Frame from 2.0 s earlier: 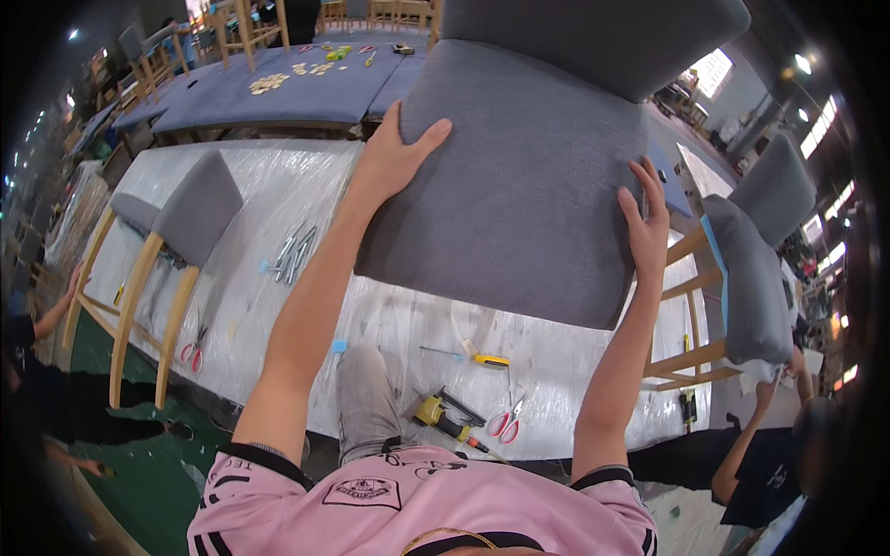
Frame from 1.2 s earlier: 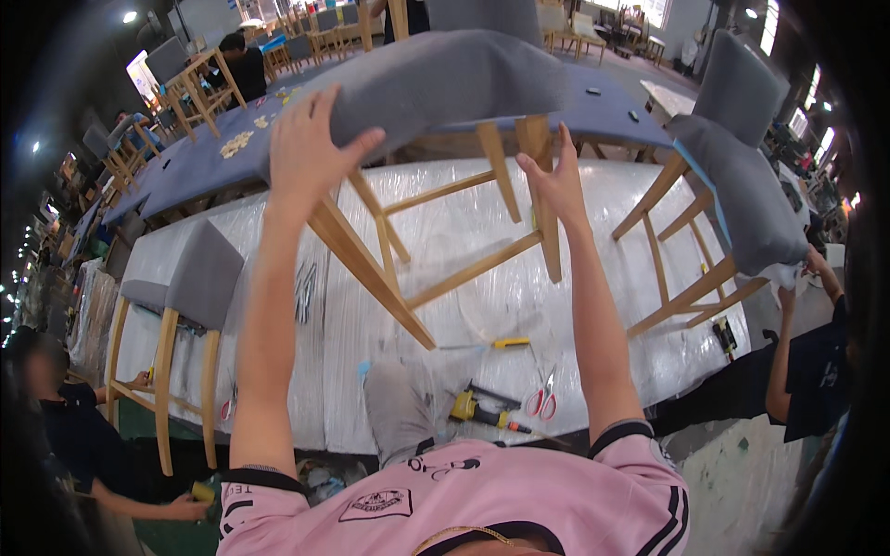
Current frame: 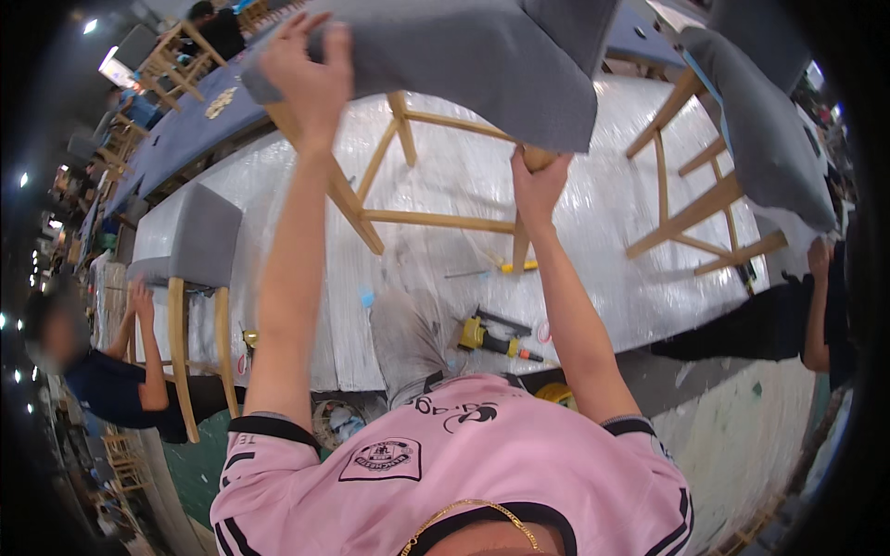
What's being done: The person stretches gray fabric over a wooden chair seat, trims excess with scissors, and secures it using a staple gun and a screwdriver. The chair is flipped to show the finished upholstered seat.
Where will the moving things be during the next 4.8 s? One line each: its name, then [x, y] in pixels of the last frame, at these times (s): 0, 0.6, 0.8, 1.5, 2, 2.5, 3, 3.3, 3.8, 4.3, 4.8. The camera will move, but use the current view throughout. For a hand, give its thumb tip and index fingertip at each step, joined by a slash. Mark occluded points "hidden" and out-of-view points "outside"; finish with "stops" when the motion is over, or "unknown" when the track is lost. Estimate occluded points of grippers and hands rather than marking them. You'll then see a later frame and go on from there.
gray upholstered wooden chair: [445, 76] [442, 79] [440, 23] [458, 54] [455, 81] [432, 111] [417, 112] [422, 116] [449, 131] [468, 128] [448, 134]
white lining scrap: hidden hidden hidden hidden hidden hidden [487, 179] [552, 338] [571, 401] hidden hidden
left hand: [335, 26]/[327, 14] [556, 339]/[583, 343] [501, 188]/[512, 164] outside [364, 63]/[373, 40] [499, 180]/[528, 166] [445, 43]/[483, 65] [530, 244]/[549, 222] [493, 218]/[522, 196] [498, 201]/[527, 185] [492, 321]/[516, 312]
right hand: [520, 147]/[553, 134] [528, 150]/[566, 137] [541, 164]/[575, 152] [534, 127]/[576, 110] [505, 172]/[551, 150] [513, 217]/[544, 183] [531, 177]/[517, 154] [518, 242]/[518, 237] [583, 411]/[582, 420] [583, 410]/[583, 413] [543, 336]/[562, 325]

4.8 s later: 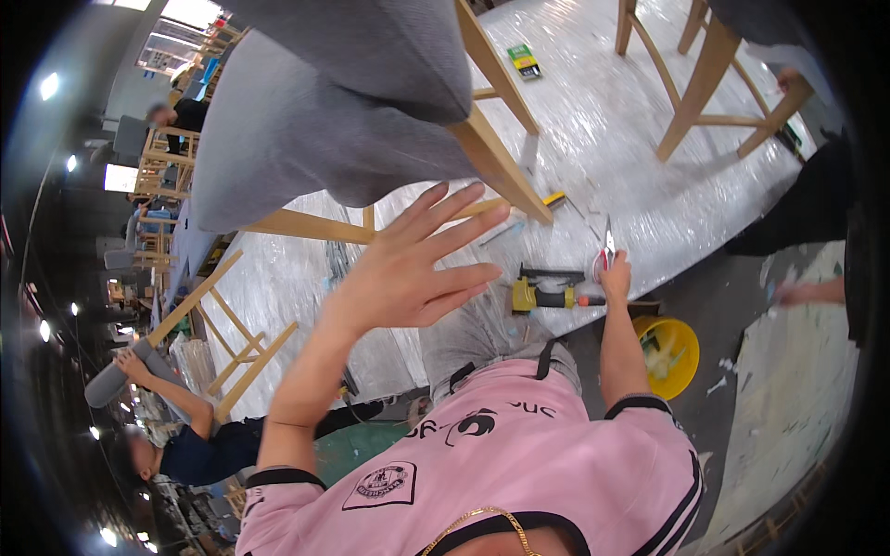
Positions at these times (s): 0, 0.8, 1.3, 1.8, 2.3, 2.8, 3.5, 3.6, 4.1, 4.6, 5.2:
gray upholstered wooden chair: [334, 132] [299, 86] [306, 76] [281, 104] [320, 141] [340, 133] [321, 130] [322, 134] [333, 120] [321, 99] [348, 96]
red and white handled scissors: [608, 250] [463, 268] [464, 260] [453, 231] [532, 277] [529, 290] [491, 311] [439, 343] [377, 344] [353, 326] [507, 284]
left hand: [473, 292]/[495, 274] [500, 159]/[504, 122] [499, 161]/[498, 126] [505, 168]/[522, 130] [567, 284]/[587, 262] [410, 164]/[406, 137] [437, 163]/[443, 133] [440, 152]/[442, 142] [433, 185]/[428, 175] [436, 192]/[431, 177] [532, 266]/[536, 261]
right hand: [602, 271]/[619, 253] [461, 248]/[480, 180] [453, 225]/[471, 159] [459, 206]/[474, 172] [536, 245]/[538, 231] [539, 244]/[533, 229] [497, 247]/[491, 218] [476, 268]/[452, 241] [451, 256]/[393, 272] [465, 193]/[403, 229] [518, 261]/[532, 231]

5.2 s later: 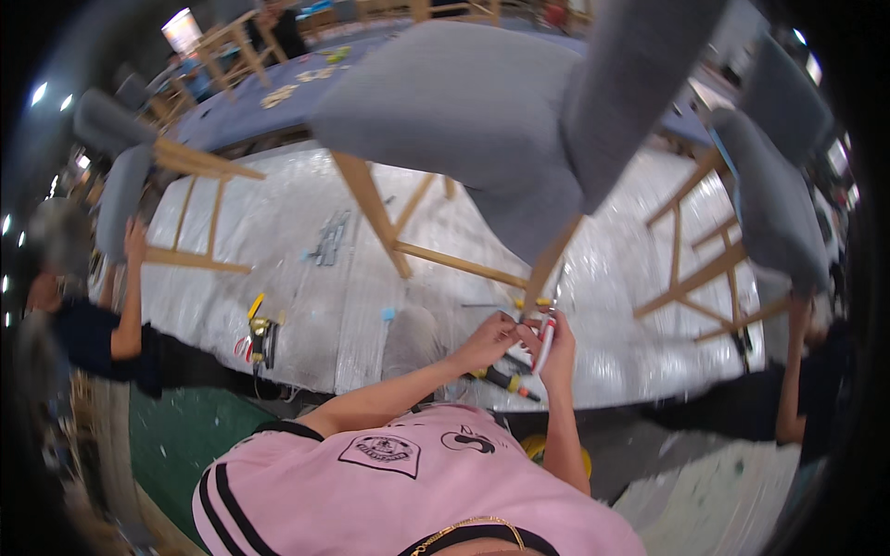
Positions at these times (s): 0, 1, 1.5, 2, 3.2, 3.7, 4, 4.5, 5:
gray upholstered wooden chair: [487, 132] [488, 152] [477, 145] [474, 138] [479, 147] [488, 143] [496, 139] [497, 140] [490, 142]
red and white handled scissors: [545, 331] [579, 438] [570, 330] [566, 254] [561, 243] [555, 318] [570, 358] hidden hidden
left hand: [520, 338]/[521, 337] [495, 222]/[511, 207] [559, 167]/[545, 189] [538, 162]/[532, 188] [544, 170]/[533, 195] [529, 232]/[532, 227] [477, 212]/[504, 222] [508, 224]/[523, 221] [523, 213]/[532, 207]
right hand: [523, 327]/[541, 312] [575, 438]/[584, 436] [554, 324]/[562, 314] [548, 245]/[528, 249] [534, 230]/[528, 245] [542, 316]/[554, 313] [572, 361]/[585, 351] [543, 222]/[541, 257] [547, 228]/[541, 258]

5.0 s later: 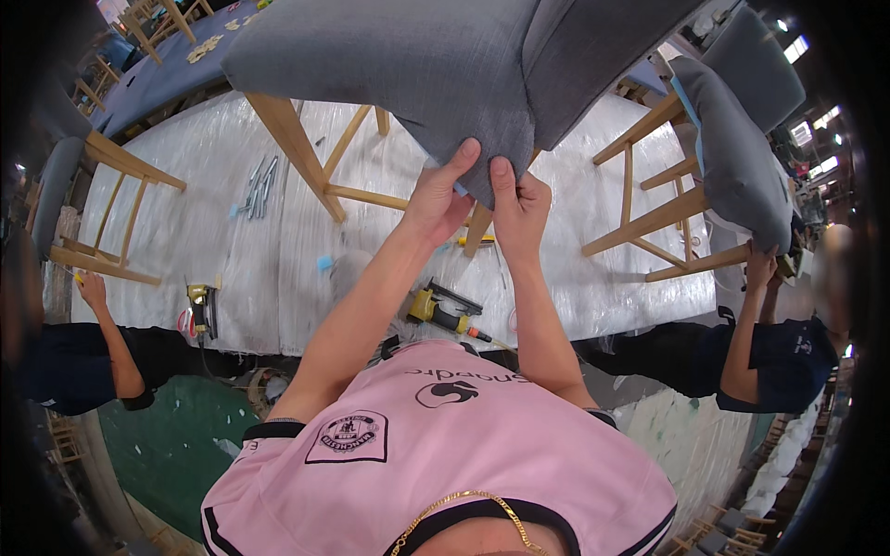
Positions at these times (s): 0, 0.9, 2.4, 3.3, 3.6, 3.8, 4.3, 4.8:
gray upholstered wooden chair: [431, 69] [434, 74] [432, 73] [436, 90] [418, 72] [416, 76] [412, 78] [428, 82]
left hand: [469, 144]/[477, 139] [467, 146]/[492, 156] [470, 141]/[488, 162] [469, 89]/[451, 41] [504, 84]/[496, 37] [502, 67]/[501, 29] [498, 70]/[500, 31] [509, 65]/[503, 15]
right hand: [496, 161]/[489, 193] [481, 160]/[465, 167] [489, 160]/[469, 168] [442, 153]/[434, 195] [440, 153]/[435, 196] [434, 150]/[431, 192] [431, 158]/[422, 189] [446, 180]/[438, 200]

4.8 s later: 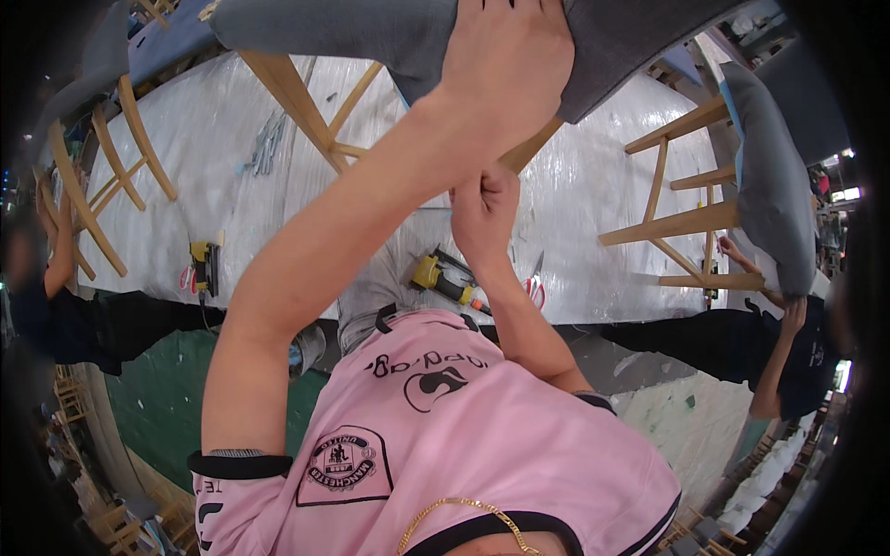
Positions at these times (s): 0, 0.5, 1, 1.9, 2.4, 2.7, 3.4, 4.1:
gray upholstered wooden chair: [438, 42] [470, 54] [477, 40] [467, 45] [469, 62] [467, 43] [460, 28] [467, 57]
left hand: [538, 29]/outside [544, 73]/outside [543, 91]/outside [523, 108]/outside [521, 108]/outside [493, 30]/outside [544, 13]/outside [550, 30]/outside
right hand: [453, 154]/[444, 175] [461, 151]/[471, 184] [480, 147]/[497, 175] [491, 122]/[503, 145] [490, 128]/[495, 147] [524, 129]/[523, 150] [508, 135]/[508, 154] [515, 136]/[506, 156]

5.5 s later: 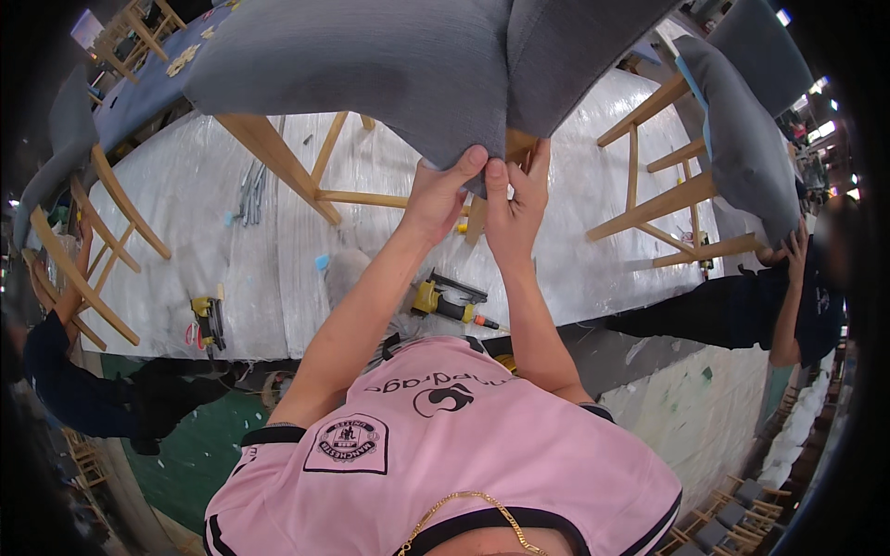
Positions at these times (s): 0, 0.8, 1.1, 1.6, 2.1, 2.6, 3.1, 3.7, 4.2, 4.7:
gray upholstered wooden chair: [424, 76] [415, 73] [414, 75] [417, 72] [419, 68] [417, 89] [435, 91] [454, 100] [455, 93] [416, 104]
left hand: [476, 145]/[474, 126] [471, 152]/[476, 147] [477, 155]/[480, 150] [479, 155]/[485, 153] [388, 141]/[440, 116] [402, 156]/[422, 138] [512, 114]/[519, 14] [518, 122]/outside [462, 140]/[479, 30] [331, 33]/[304, 16]
right hand: [491, 162]/[487, 167] [495, 171]/[470, 176] [485, 165]/[465, 169] [469, 175]/[459, 184] [468, 182]/[479, 212] [465, 189]/[485, 220] [472, 174]/[481, 196] [452, 172]/[468, 184] [457, 174]/[469, 185] [479, 168]/[484, 184]

